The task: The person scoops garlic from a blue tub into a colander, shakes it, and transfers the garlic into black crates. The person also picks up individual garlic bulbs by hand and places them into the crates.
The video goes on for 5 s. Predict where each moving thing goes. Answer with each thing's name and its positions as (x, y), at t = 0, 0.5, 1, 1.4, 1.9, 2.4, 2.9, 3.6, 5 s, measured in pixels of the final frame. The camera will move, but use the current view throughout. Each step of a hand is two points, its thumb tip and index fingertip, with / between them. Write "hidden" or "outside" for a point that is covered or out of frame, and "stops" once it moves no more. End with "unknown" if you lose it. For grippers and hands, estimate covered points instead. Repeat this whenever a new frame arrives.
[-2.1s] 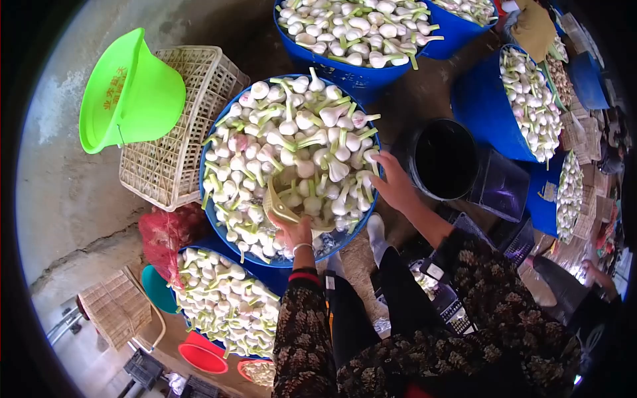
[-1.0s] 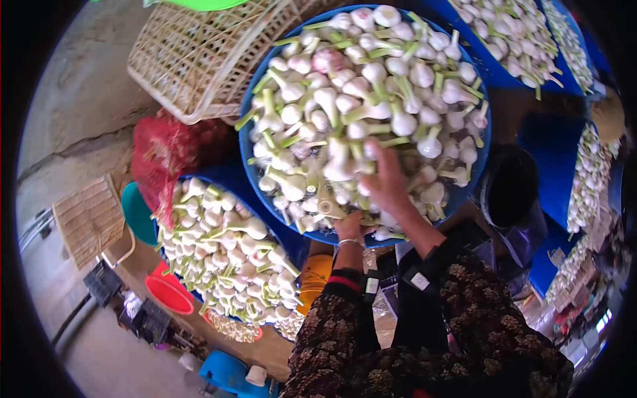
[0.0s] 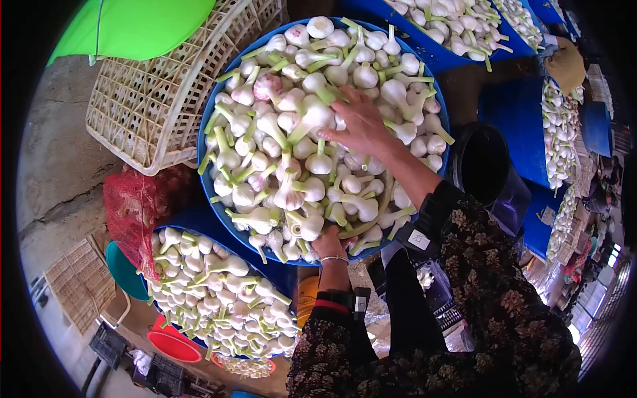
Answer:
yellow plastic colander: (338, 187) (333, 188) (331, 187) (337, 184) (331, 196) (383, 193) (450, 221) (497, 246) (515, 253)
batch of white garlic bulbs: hidden hidden (320, 190) (322, 191) (311, 207) (346, 194) (430, 212) (467, 246) (455, 251)
left hand: (335, 225)/(328, 219) (328, 226)/(322, 219) (332, 226)/(325, 217) (332, 233)/(317, 217) (327, 257)/(307, 234) (367, 256)/(357, 225) (436, 253)/(429, 223) (491, 237)/(506, 236) (498, 273)/(518, 245)
right hand: (324, 135)/(331, 103) (342, 197)/(333, 164) (323, 172)/(314, 141) (327, 181)/(321, 142) (323, 202)/(329, 159) (440, 189)/(464, 152) (510, 231)/(524, 216) (474, 272)/(477, 277) (519, 261)/(516, 252)

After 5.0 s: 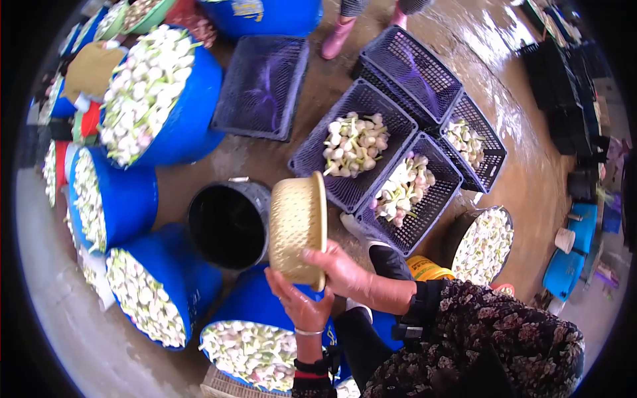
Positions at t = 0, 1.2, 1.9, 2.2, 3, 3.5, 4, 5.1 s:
yellow plastic colander: (297, 231) (268, 386) (273, 346) (278, 349) (278, 362) (269, 377) (259, 347) (373, 188)
batch of white garlic bulbs: hidden hidden hidden (274, 353) (279, 360) (274, 378) (262, 348) (368, 185)
left hand: (331, 284)/(275, 270) (294, 387)/outside (296, 347)/(287, 354) (291, 353)/(289, 346) (299, 377)/(293, 366) (304, 390)/(299, 377) (287, 369)/(283, 360) (356, 212)/(355, 205)
right hand: (302, 252)/(290, 246) (252, 340)/(245, 316) (266, 348)/(256, 338) (269, 367)/(259, 358) (276, 389)/(265, 385) (287, 381)/(270, 367) (290, 355)/(283, 345) (405, 209)/(395, 201)

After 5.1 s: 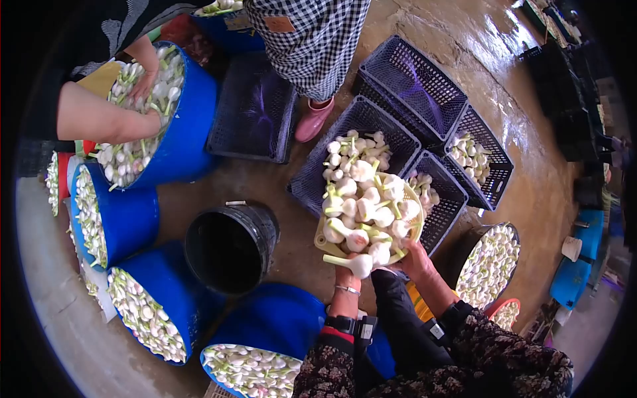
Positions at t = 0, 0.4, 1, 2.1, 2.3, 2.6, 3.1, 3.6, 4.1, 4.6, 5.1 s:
yellow plastic colander: (371, 217) (385, 217) (396, 219) (439, 81) (442, 97) (466, 84) (318, 249) outside (254, 373) (272, 367) (270, 383)
batch of white garlic bulbs: (366, 214) (375, 212) (390, 213) (417, 83) (406, 97) (402, 77) stops
batch of white garlic bulbs: hidden hidden hidden hidden hidden hidden hidden hidden hidden (282, 345) (277, 368)
left hand: (353, 243)/(353, 234) (369, 242)/(376, 240) (384, 247)/(386, 239) (360, 309)/(354, 303) (364, 318)/(359, 310) (362, 307)/(358, 296) (354, 346)/(344, 330) outside outside/(350, 393) (364, 397)/(358, 390) outside/(347, 397)
right hand: (405, 240)/(395, 230) (410, 229)/(411, 226) (424, 238)/(420, 224) (438, 96)/(455, 73) (437, 104)/(457, 86) (466, 98)/(486, 79) (380, 253)/(365, 223) outside (265, 366)/(241, 369) (271, 362)/(266, 354) (278, 378)/(272, 370)

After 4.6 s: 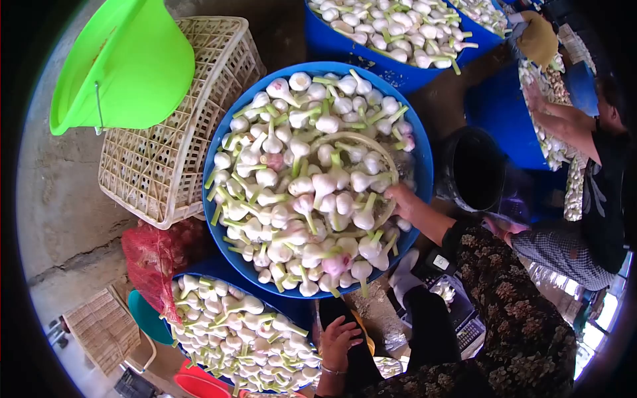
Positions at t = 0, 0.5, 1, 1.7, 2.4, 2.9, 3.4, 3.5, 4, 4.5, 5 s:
yellow plastic colander: (343, 184) (346, 186) (471, 225) (514, 318) (515, 324) (522, 309) (520, 221) (523, 190) (370, 161) (358, 168) (355, 196)
batch of white garlic bulbs: (336, 191) (330, 188) (451, 217) (516, 315) (514, 307) (529, 279) hidden hidden hidden hidden hidden
left hand: (347, 331)/(342, 317) (361, 327)/(356, 312) (435, 307)/(431, 292) (473, 294)/(467, 287) (475, 292)/(466, 291) (480, 295)/(473, 288) (473, 294)/(464, 281) (451, 296)/(444, 281) (343, 330)/(339, 313) (331, 302)/(318, 287) (335, 236)/(318, 230)
right hand: (383, 195)/(376, 184) (388, 211)/(380, 197) (482, 266)/(473, 251) (510, 333)/(506, 327) (513, 328)/(510, 341) (515, 327)/(512, 320) (527, 258)/(533, 229) (526, 237)/(541, 190) (405, 195)/(398, 145) (378, 188)/(380, 151) (386, 207)/(385, 170)

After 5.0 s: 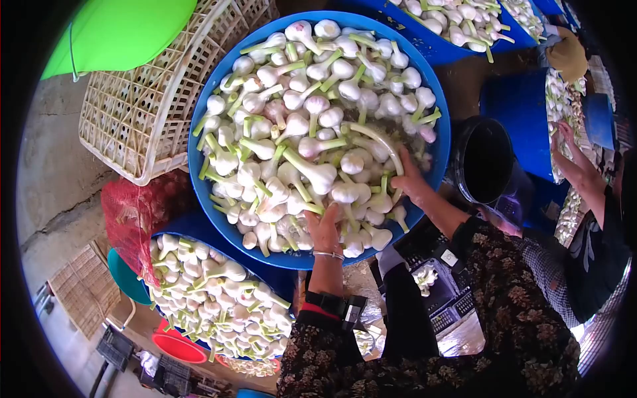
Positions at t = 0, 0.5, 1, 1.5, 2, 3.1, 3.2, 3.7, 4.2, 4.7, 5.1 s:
yellow plastic colander: (360, 164) (375, 160) (381, 176) (459, 188) (519, 218) (546, 198) (549, 199) (555, 201) (553, 194) (467, 124) (376, 125)
batch of white and purple garlic bulbs: (343, 177) (348, 161) (342, 170) (384, 164) (476, 205) (504, 188) stops
left hand: (333, 206)/(315, 196) (388, 194)/(341, 159) (429, 245)/(419, 202) (498, 266)/(506, 237) (535, 258)/(551, 239) (488, 262)/(481, 244) (488, 263)/(482, 244) (473, 270)/(471, 251) (478, 274)/(482, 252) (410, 304)/(402, 276) (346, 302)/(336, 275)
right hand: (393, 182)/(397, 141) (412, 191)/(407, 156) (418, 220)/(412, 192) (466, 241)/(464, 219) (518, 253)/(514, 241) (538, 211)/(552, 204) (541, 212)/(555, 204) (547, 218)/(560, 207) (552, 224)/(561, 221) (452, 171)/(483, 115) (393, 166)/(414, 127)

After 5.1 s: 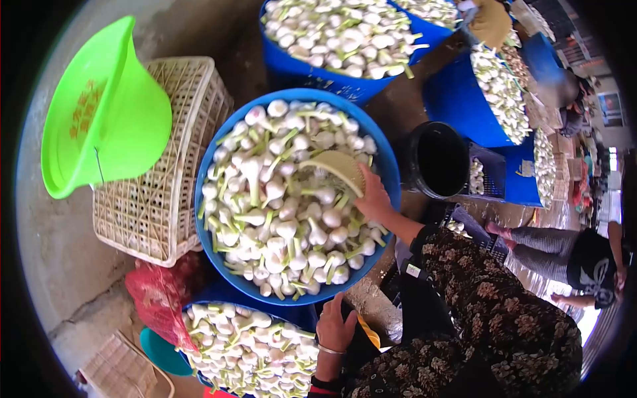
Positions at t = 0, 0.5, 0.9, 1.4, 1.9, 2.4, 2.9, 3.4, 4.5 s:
yellow plastic colander: (333, 173) (339, 189) (341, 193) (446, 166) (510, 181) (519, 183) (520, 190) (529, 178) (383, 155)
batch of white garlic bulbs: hidden (332, 197) (328, 198) (405, 169) (507, 180) (516, 180) (515, 182) (507, 166) hidden
left hand: (354, 312)/(338, 293) (363, 318)/(350, 302) (391, 309)/(380, 292) (436, 270)/(432, 251) (461, 245)/(455, 230) (463, 240)/(454, 226) (473, 237)/(468, 223) (471, 241)/(469, 225) (358, 316)/(347, 295)
right hand: (357, 199)/(363, 163) (375, 201)/(374, 177) (381, 207)/(371, 195) (469, 194)/(454, 181) (518, 200)/(520, 198) (520, 187)/(530, 193) (522, 195)/(527, 205) (524, 189)/(536, 186) (398, 196)/(406, 151)

